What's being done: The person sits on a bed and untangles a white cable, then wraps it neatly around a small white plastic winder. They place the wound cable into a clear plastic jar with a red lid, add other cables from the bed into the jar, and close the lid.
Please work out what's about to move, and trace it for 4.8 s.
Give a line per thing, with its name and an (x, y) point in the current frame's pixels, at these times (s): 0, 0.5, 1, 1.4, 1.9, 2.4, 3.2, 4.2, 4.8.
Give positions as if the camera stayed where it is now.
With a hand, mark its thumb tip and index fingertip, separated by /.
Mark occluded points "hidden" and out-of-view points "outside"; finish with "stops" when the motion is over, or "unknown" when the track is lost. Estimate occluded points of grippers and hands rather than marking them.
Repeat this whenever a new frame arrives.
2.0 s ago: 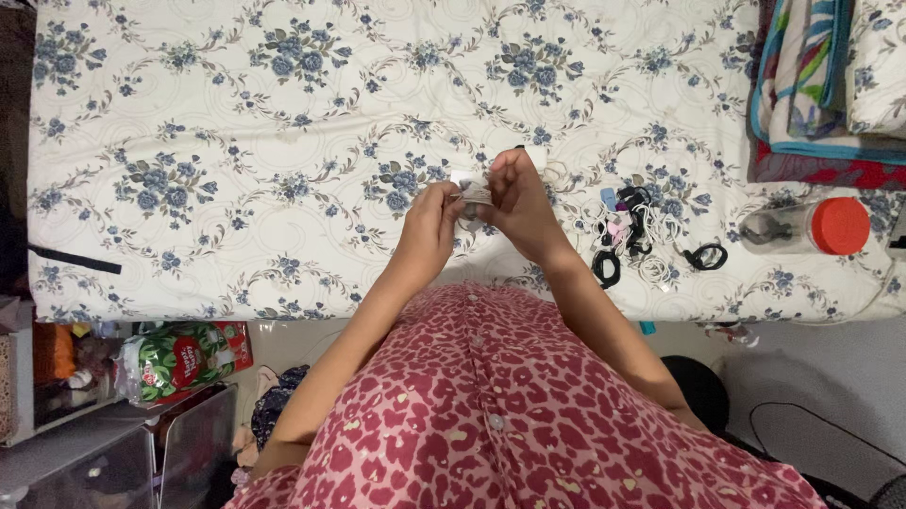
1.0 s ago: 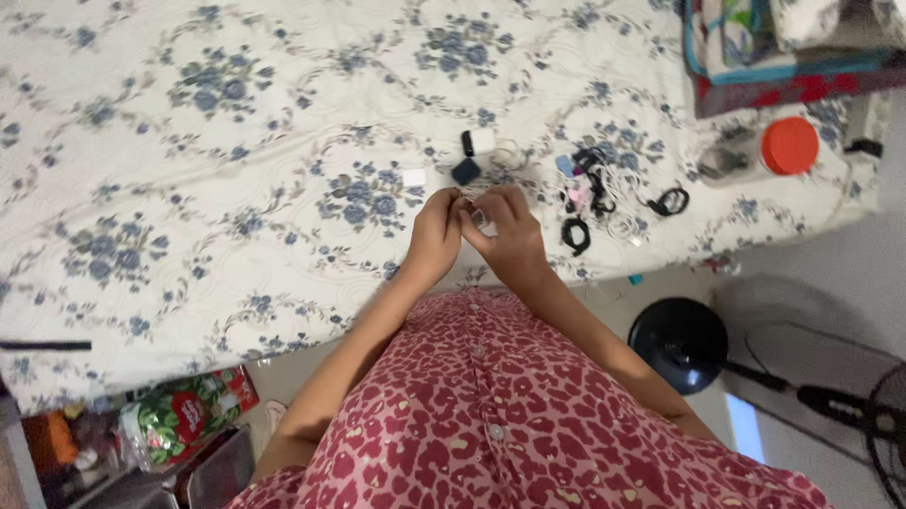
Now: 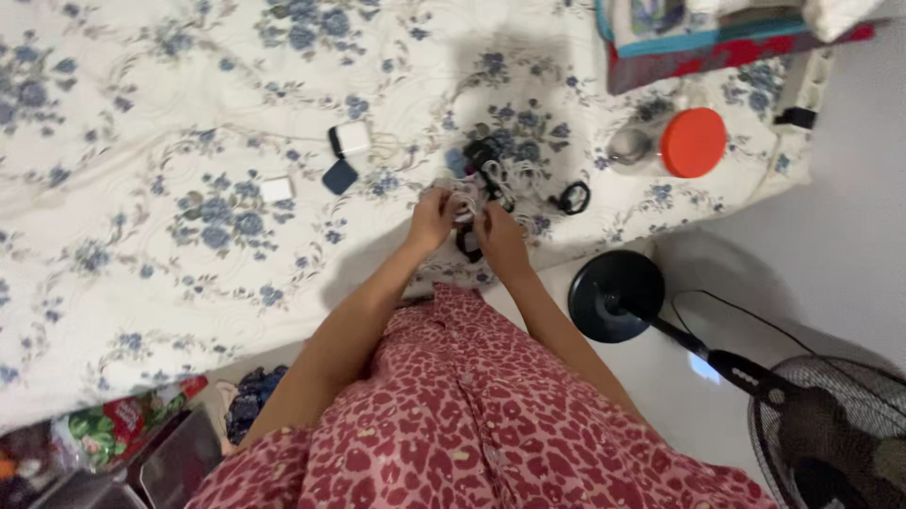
clear plastic jar: (637, 144) (624, 147) (315, 248) (264, 289) (309, 269) (323, 267) (355, 271) (371, 243) (362, 232)
red jar lid: (694, 141) (675, 135) (337, 241) (367, 261) (379, 267) stops
coiled black cable: (469, 243) (469, 243) (469, 243) (469, 243) (469, 243) (459, 248) hidden (358, 242) hidden
coiled black cable: (572, 198) (572, 198) (572, 198) (572, 198) (572, 198) (572, 198) (572, 198) (477, 180) (382, 192)
dark blue square charger: (340, 177) (340, 177) (340, 177) (340, 177) (354, 226) (324, 242) stops
coiled white cable: (466, 202) (458, 196) (402, 228) stops
left hand: (458, 197)/(456, 195) (465, 203)/(450, 180) (356, 271)/(296, 216) (293, 305)/(228, 271) (327, 300)/(280, 245) (338, 295)/(299, 239) (363, 305)/(343, 245) (385, 275)/(358, 215) (377, 263)/(337, 206)
right hand: (480, 214)/(490, 217) (635, 135)/(710, 98) (328, 272)/(337, 197) (361, 279)/(339, 225) (361, 237)/(343, 195) (444, 235)/(472, 218) (338, 276)/(339, 266) (474, 185)/(473, 187) (392, 210)/(383, 212)

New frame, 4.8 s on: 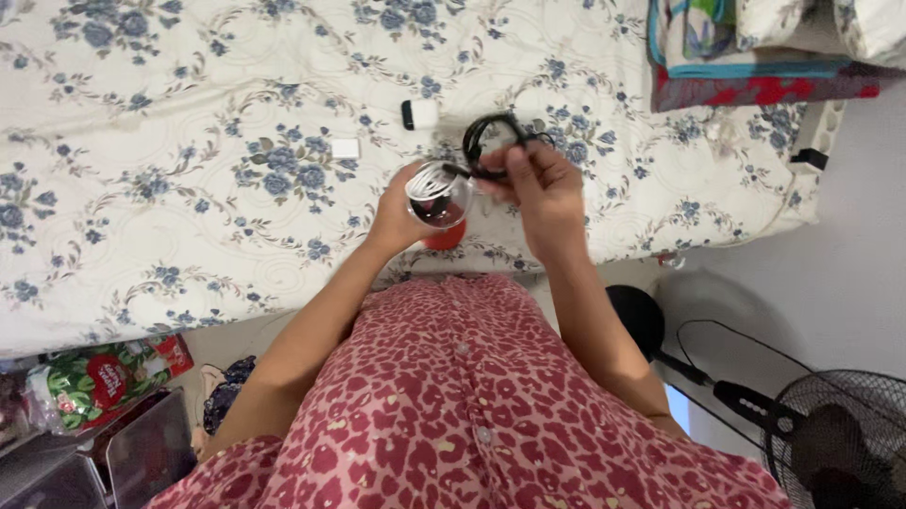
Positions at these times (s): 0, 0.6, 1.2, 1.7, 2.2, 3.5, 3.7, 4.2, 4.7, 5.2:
clear plastic jar: (439, 195) (380, 210) (389, 221) (326, 214) (318, 226) (332, 234) (335, 228) (317, 222) (327, 230) (329, 222)
coiled black cable: (494, 146) (357, 211) hidden hidden hidden hidden hidden hidden hidden hidden
small white charger: (345, 147) (345, 147) (345, 147) (345, 147) hidden (293, 139) (307, 160) (277, 212) (284, 208) (291, 204)
black and white charger: (419, 115) (419, 115) (419, 115) (382, 107) (263, 133) (295, 222) (294, 221) stops
left hand: (449, 225)/(425, 165) (396, 239)/(371, 175) (394, 259)/(386, 193) (345, 244)/(305, 191) (340, 246)/(296, 201) (351, 255)/(316, 203) (351, 253)/(315, 199) (343, 247)/(309, 194) (358, 247)/(318, 191) (349, 245)/(311, 194)
right hand: (512, 157)/(497, 160) (388, 209)/(392, 204) (389, 240)/(394, 234) (404, 132)/(397, 97) (306, 199)/(302, 161) (323, 176)/(314, 172) (342, 176)/(316, 168) (334, 220)/(316, 206) (341, 227)/(335, 221) (419, 212)/(409, 185)

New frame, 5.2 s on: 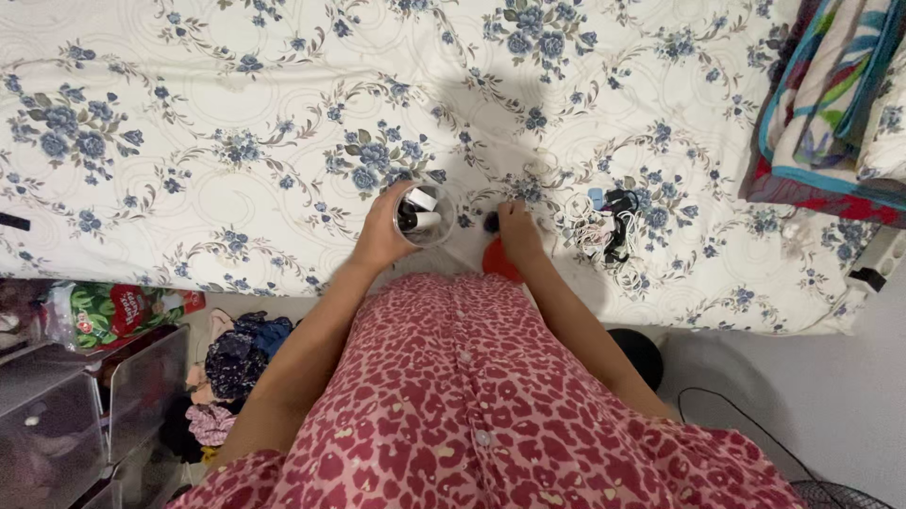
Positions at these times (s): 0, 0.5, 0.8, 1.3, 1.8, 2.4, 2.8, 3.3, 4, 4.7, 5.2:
clear plastic jar: (423, 213) (416, 214) (413, 210) (424, 213) (424, 208) (485, 211) (499, 208) (500, 214) (508, 215) (501, 222) (508, 219)
small white charger: (420, 199) hidden hidden hidden hidden (501, 196) (512, 199) hidden hidden hidden hidden
black and white charger: (423, 219) hidden hidden hidden hidden (499, 225) (510, 228) hidden hidden hidden hidden
dark blue square charger: (493, 222) (412, 207) (409, 210) hidden hidden (495, 208) (507, 213) hidden hidden hidden hidden
coiled white cable: (589, 233) (589, 233) (589, 233) (589, 233) (589, 233) (589, 233) (591, 223) (511, 216) (512, 210) hidden hidden
left hand: (436, 241)/(415, 182) (425, 243)/(412, 178) (426, 241)/(414, 179) (432, 247)/(422, 187) (440, 239)/(423, 178) (494, 240)/(483, 181) (507, 251)/(498, 174) (507, 252)/(504, 181) (513, 248)/(506, 176) (501, 251)/(510, 182) (517, 254)/(515, 184)
right hand: (502, 222)/(501, 195) (426, 210)/(416, 197) (416, 216)/(415, 198) (415, 223)/(414, 206) (410, 206)/(415, 206) (565, 228)/(602, 199) (585, 234)/(603, 210) (511, 238)/(518, 200) (622, 207)/(630, 207) (497, 244)/(489, 224) (554, 170)/(551, 141)

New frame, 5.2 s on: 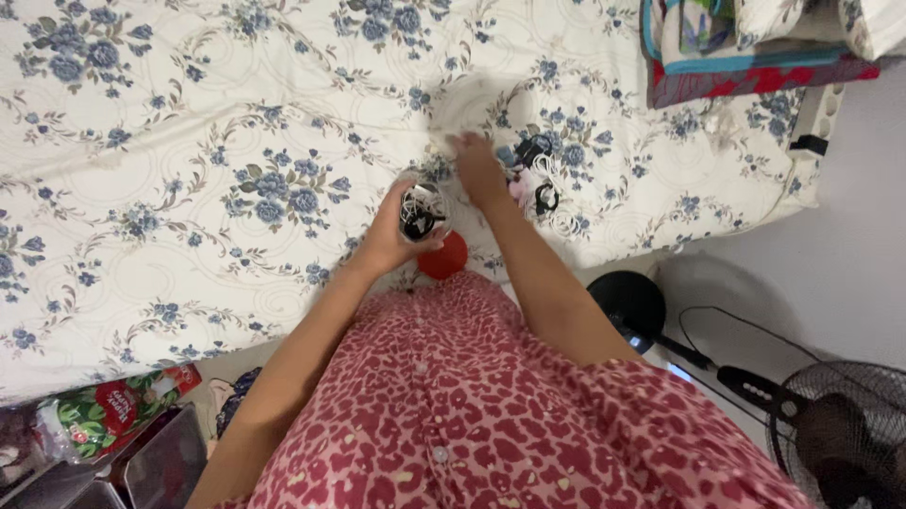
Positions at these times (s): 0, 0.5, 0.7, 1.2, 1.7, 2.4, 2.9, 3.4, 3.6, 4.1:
bundled black cable: (534, 148) (534, 148) (534, 148) (534, 148) (534, 148) (534, 148) (523, 150) (489, 186) (414, 219) (412, 220)
right hand: (456, 149)/(441, 123) (435, 189)/(432, 174) (425, 236)/(416, 210) (488, 145)/(491, 133) (505, 168)/(511, 162) (437, 159)/(431, 161) (484, 149)/(508, 118) (495, 176)/(496, 168) (430, 214)/(427, 198) (430, 223)/(420, 201)

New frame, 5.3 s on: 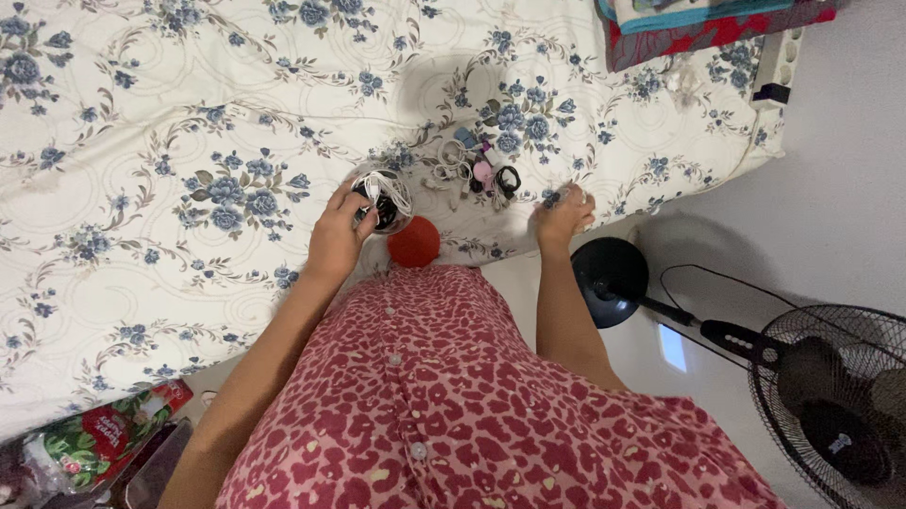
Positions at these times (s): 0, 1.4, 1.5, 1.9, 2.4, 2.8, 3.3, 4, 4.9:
thin white cable bundle: (546, 209) (389, 191) (391, 198) (392, 184) (388, 192) (383, 199) hidden hidden hidden
looped white cable: (452, 157) (452, 157) (452, 157) (452, 157) (452, 157) (441, 178) (363, 197) (389, 210) hidden
left hand: (374, 213)/(366, 204) (368, 213)/(382, 188) (367, 218)/(391, 192) (400, 218)/(393, 186) (379, 213)/(380, 212) (376, 217)/(377, 199) (360, 217)/(354, 184) (393, 200)/(363, 149) (383, 210)/(379, 174)
right hand: (533, 200)/(572, 172) (401, 207)/(388, 165) (410, 203)/(399, 168) (411, 219)/(404, 181) (395, 203)/(395, 191) (423, 174)/(433, 148) (381, 217)/(364, 204) (405, 217)/(397, 192) (401, 205)/(387, 177)

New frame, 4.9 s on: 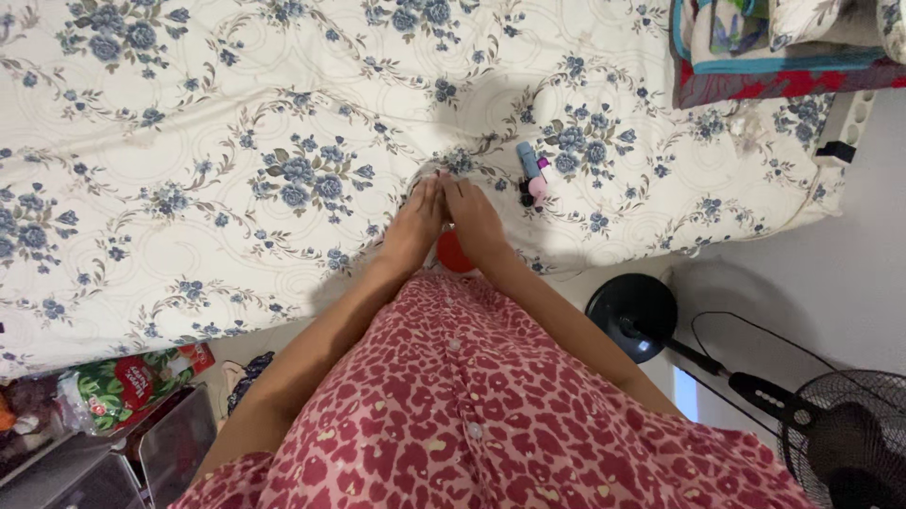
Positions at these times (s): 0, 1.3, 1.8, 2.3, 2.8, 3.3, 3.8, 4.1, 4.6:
small pink and black gadget: (534, 189) (541, 189) (443, 199) (445, 204) (444, 201) (446, 202) (455, 202) (452, 199) hidden
small light blue stick: (528, 160) (528, 160) (528, 160) (528, 160) (528, 160) (528, 160) (528, 160) (528, 160) (511, 166)
left hand: (435, 210)/(437, 175) (428, 209)/(432, 188) (421, 214)/(431, 197) (423, 206)/(426, 195) (416, 208)/(423, 194) (441, 212)/(430, 211) (468, 226)/(449, 192) (462, 222)/(440, 191) (448, 216)/(460, 192)
right hand: (452, 207)/(445, 178) (521, 166)/(539, 153) (448, 211)/(440, 183) (451, 216)/(457, 198) (452, 217)/(460, 210) (463, 209)/(460, 200) (462, 192)/(462, 188) (460, 193)/(461, 193) (504, 182)/(526, 147)

